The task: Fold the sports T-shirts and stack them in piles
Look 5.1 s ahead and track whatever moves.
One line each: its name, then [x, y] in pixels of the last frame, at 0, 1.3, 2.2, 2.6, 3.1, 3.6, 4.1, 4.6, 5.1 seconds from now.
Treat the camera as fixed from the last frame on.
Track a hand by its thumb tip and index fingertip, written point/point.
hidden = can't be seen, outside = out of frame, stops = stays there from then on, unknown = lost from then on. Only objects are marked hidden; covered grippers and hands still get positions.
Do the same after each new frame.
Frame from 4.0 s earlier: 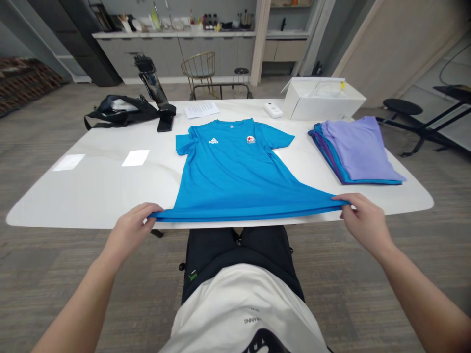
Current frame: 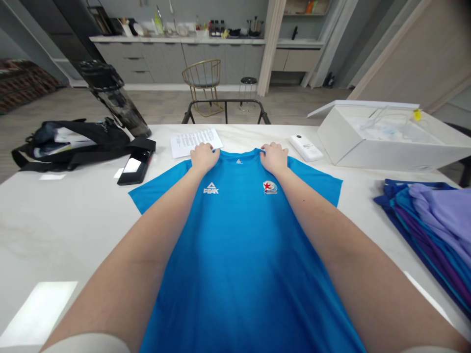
blue sports T-shirt: [241, 235] [246, 256] stops
left hand: [216, 150]/[213, 151] [215, 220]/[207, 199] [186, 184]/[181, 172] [193, 175]/[183, 167] [184, 175]/[167, 169] [216, 189]/[210, 176] [228, 236]/[218, 211] [251, 322]/[244, 274] outside
right hand: [262, 151]/[262, 149] [301, 202]/[301, 189] [311, 178]/[309, 172] [293, 170]/[301, 164] [307, 169]/[325, 166] [256, 182]/[263, 170] [251, 232]/[256, 208] [259, 316]/[257, 270] outside/[277, 351]

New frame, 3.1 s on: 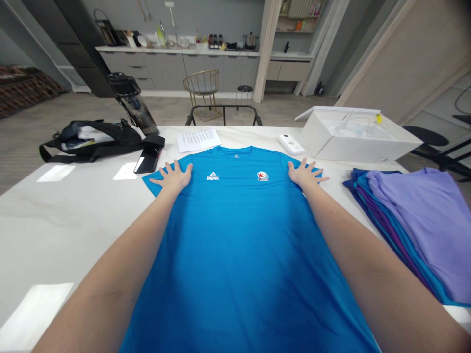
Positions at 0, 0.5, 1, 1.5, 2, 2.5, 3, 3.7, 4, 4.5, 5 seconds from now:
left hand: [191, 164]/[176, 160] [217, 175]/[211, 166] [226, 208]/[219, 191] [243, 263]/[239, 234] [248, 337]/[243, 289] outside/[235, 330] outside outside outside outside outside
right hand: [291, 160]/[306, 159] [249, 169]/[255, 162] [245, 205]/[249, 189] [249, 259]/[249, 231] [269, 325]/[262, 281] outside/[287, 341] outside outside outside outside outside

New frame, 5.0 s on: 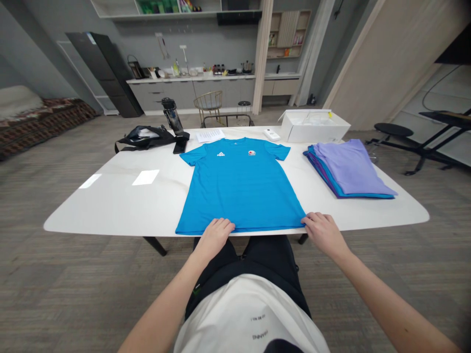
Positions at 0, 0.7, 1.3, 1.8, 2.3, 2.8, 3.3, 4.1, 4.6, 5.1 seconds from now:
left hand: [231, 231]/[233, 230] [199, 230]/[208, 225] [205, 228]/[206, 229] [203, 230]/[205, 232] [216, 207]/[218, 209] [236, 161]/[238, 162] [255, 145]/[255, 144] [256, 135]/[257, 135] [240, 146]/[235, 152] [235, 144]/[232, 149]
right hand: [307, 223]/[303, 224] [292, 221]/[292, 221] [289, 224]/[288, 225] [295, 225]/[288, 224] [280, 200]/[278, 202] [277, 160]/[277, 163] [278, 150]/[280, 154] [271, 132]/[275, 136] [254, 136]/[249, 135] [252, 137]/[251, 137]

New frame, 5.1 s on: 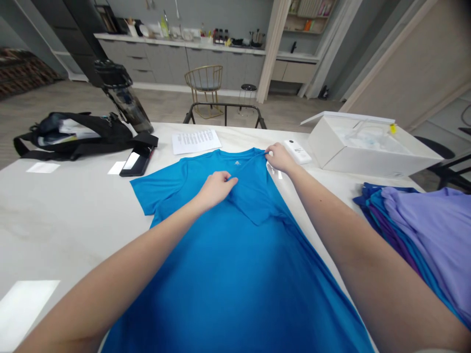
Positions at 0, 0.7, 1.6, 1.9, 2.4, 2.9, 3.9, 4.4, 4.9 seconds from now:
blue sports T-shirt: [230, 233] [226, 236] [226, 238] [226, 237] [224, 235] [218, 233] [217, 253] [213, 261] [214, 281]
left hand: [237, 178]/[231, 186] [214, 164]/[214, 160] [210, 160]/[209, 159] [214, 166]/[206, 161] [205, 163]/[203, 161] [199, 165]/[201, 159] [253, 255]/[254, 248] [277, 298]/[276, 286] [267, 324]/[274, 307]
right hand: [267, 155]/[264, 154] [261, 158]/[260, 156] [244, 184]/[248, 186] [259, 159]/[257, 155] [258, 153]/[261, 154] [249, 160]/[252, 155] [281, 273]/[281, 267] [306, 321]/[299, 309] outside

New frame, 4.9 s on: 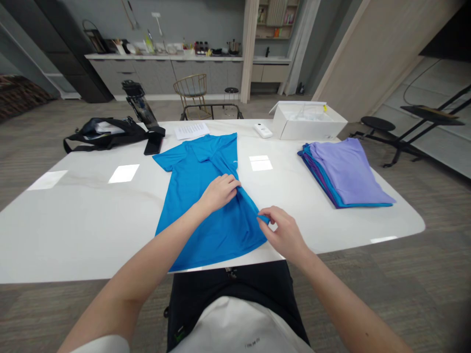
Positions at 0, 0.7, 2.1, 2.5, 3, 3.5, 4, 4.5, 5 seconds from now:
blue sports T-shirt: [211, 191] [206, 189] [206, 190] [206, 191] [206, 191] [209, 190] [209, 187] [211, 183] [208, 181]
left hand: [235, 190]/[239, 188] [209, 236]/[216, 230] [207, 264]/[213, 258] [209, 251]/[214, 249] [197, 170]/[198, 165] [199, 162]/[199, 162] [197, 146]/[194, 144] [193, 138]/[192, 140] [175, 147]/[173, 148]
right hand: [261, 218]/[258, 218] [259, 241]/[253, 235] [260, 259]/[251, 257] [253, 247]/[251, 249] [226, 187]/[227, 187] [239, 173]/[240, 172] [234, 148]/[233, 147] [234, 133]/[235, 134] [211, 136]/[211, 136]

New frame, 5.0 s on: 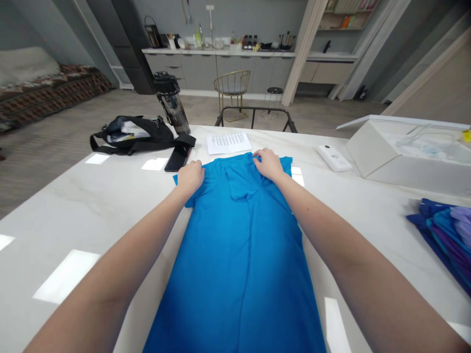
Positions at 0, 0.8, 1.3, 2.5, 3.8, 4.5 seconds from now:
blue sports T-shirt: [243, 233] [235, 235] [242, 248] [261, 233] [261, 261] [264, 289]
left hand: [204, 169]/[201, 167] [177, 175]/[178, 176] [240, 170]/[239, 174] [244, 149]/[243, 150] [238, 214]/[239, 211] [212, 295]/[215, 285]
right hand: [256, 158]/[254, 157] [223, 158]/[223, 158] [266, 168]/[267, 170] [290, 160]/[289, 165] [265, 215]/[258, 211] [250, 239]/[247, 231]

